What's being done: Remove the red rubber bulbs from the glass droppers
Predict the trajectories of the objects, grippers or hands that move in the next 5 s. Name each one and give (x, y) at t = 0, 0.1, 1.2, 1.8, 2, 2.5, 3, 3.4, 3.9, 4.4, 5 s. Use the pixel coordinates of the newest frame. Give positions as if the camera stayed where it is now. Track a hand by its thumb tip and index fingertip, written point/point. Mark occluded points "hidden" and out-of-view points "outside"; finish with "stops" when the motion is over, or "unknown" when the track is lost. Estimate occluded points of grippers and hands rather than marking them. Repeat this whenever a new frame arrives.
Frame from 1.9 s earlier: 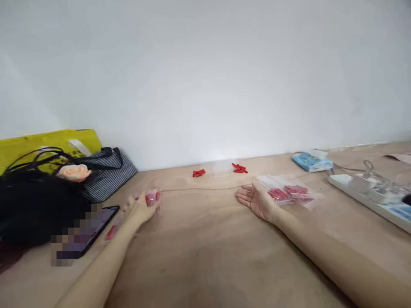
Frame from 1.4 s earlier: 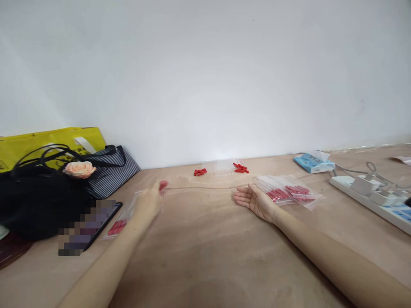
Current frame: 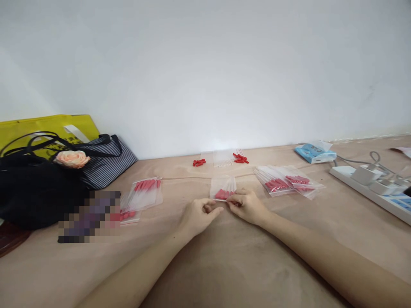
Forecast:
left hand: (221, 209)/(215, 209) (218, 199)/(214, 195) (216, 203)/(221, 203) (218, 207)/(219, 210) (219, 208)/(219, 209) (222, 210)/(221, 206) (221, 207)/(226, 207) (221, 207)/(225, 208) (219, 205)/(220, 208) (221, 205)/(223, 207) (222, 206)/(225, 209)

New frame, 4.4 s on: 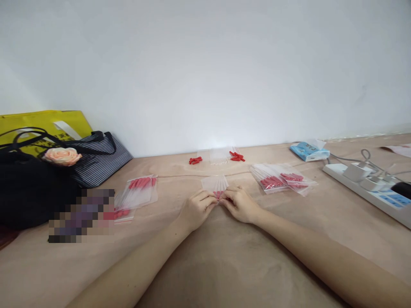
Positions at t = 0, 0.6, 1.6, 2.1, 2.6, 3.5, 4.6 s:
clear zip bag: (215, 187) (215, 187) (214, 202) (215, 200) (214, 201) (216, 204) (213, 201)
bunch of red-bulb glass droppers: (217, 190) (217, 190) (215, 202) (215, 200) (215, 200) (215, 205) (219, 200)
left hand: (216, 202)/(218, 205) (217, 204)/(220, 207) (212, 200)/(213, 188) (213, 202)/(214, 190) (213, 201)/(213, 191) (214, 201)/(214, 194) (215, 206)/(214, 195)
right hand: (222, 201)/(221, 205) (222, 201)/(223, 205) (227, 199)/(225, 199) (224, 204)/(222, 194) (221, 205)/(223, 194) (220, 216)/(219, 199) (224, 204)/(223, 200)

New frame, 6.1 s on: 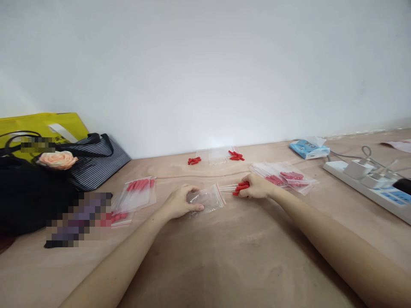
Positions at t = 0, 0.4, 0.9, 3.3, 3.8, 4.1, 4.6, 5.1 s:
clear zip bag: (205, 200) (188, 192) (176, 193) (171, 193) stops
bunch of red-bulb glass droppers: (236, 189) (236, 185) (232, 185) (242, 179) (248, 181) stops
clear zip bag: (138, 193) (138, 193) (138, 193) hidden (203, 194) (209, 195) (215, 202) (200, 200)
bunch of red-bulb glass droppers: (140, 188) (140, 188) (140, 188) hidden (203, 189) (209, 190) (215, 195) (203, 200)
left hand: (203, 207)/(199, 192) (191, 194)/(183, 179) (188, 192)/(180, 183) unknown
right hand: (241, 195)/(242, 195) (235, 191)/(243, 195) (232, 192)/(236, 183) (226, 198)/(227, 196) (222, 207)/(214, 204) (220, 209)/(219, 210) (227, 195)/(223, 196) (231, 194)/(225, 185)

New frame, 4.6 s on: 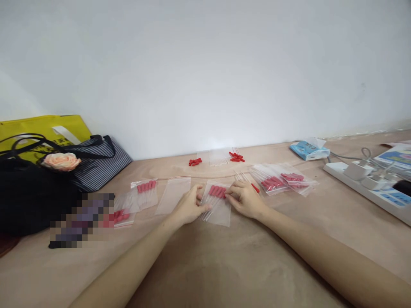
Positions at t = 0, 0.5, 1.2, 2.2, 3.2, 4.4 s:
clear zip bag: (216, 204) (201, 201) (202, 197) (200, 196) (204, 198) (196, 195)
bunch of red-bulb glass droppers: (216, 197) (204, 201) (208, 198) (205, 196) (207, 199) (204, 196)
left hand: (210, 205)/(204, 189) (197, 194)/(200, 192) (220, 213)/(216, 212) (212, 201)/(212, 207) (201, 193)/(203, 198) (198, 200)/(197, 186)
right hand: (228, 197)/(224, 197) (232, 195)/(225, 186) (228, 199)/(223, 196) (219, 202)/(217, 202) (220, 207)/(221, 208) (205, 209)/(210, 192)

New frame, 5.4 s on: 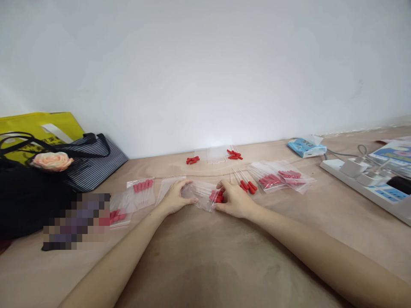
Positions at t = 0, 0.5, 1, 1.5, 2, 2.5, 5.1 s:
clear zip bag: (199, 195) (185, 190) (174, 197) (164, 189) stops
bunch of red-bulb glass droppers: (212, 195) (219, 195) (225, 191) (228, 188) (232, 190) (230, 179) (230, 179)
single red-bulb glass dropper: hidden hidden (209, 205) (183, 221) (192, 200) (202, 186) hidden
clear zip bag of red-bulb droppers: (142, 192) (142, 192) (142, 192) (142, 192) (142, 192) (142, 192) (128, 166)
left hand: (197, 199)/(193, 182) (177, 182)/(171, 173) (168, 185)/(167, 175) (196, 202)/(191, 200) (195, 186)/(197, 182) (204, 180)/(205, 173) (126, 165)/(115, 163)
right hand: (217, 206)/(218, 192) (226, 202)/(225, 197) (224, 197)/(227, 192) (228, 194)/(231, 187) (235, 189)/(241, 188) (238, 183)/(243, 185) (209, 213)/(208, 201)

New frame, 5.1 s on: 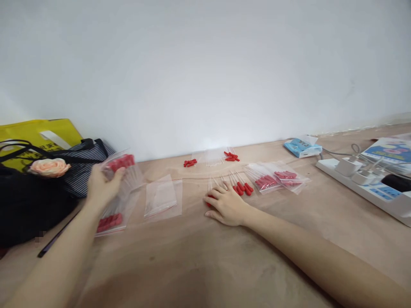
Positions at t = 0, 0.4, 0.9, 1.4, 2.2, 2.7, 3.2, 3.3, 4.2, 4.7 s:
clear zip bag of red-bulb droppers: (123, 171) (191, 194) (193, 200) (192, 200) (193, 197) stops
left hand: (122, 170)/(112, 168) (185, 197)/(193, 193) (195, 214)/(194, 210) (205, 212)/(198, 211) (202, 209)/(201, 210) (200, 207)/(198, 211) (200, 208)/(197, 211) (200, 208)/(197, 211) (201, 206)/(197, 210) (200, 204)/(201, 208)
right hand: (205, 216)/(205, 203) (210, 203)/(212, 200) (213, 203)/(214, 197) (210, 201)/(210, 202) (210, 199)/(209, 200) (210, 202)/(206, 200) (208, 202)/(206, 204) stops

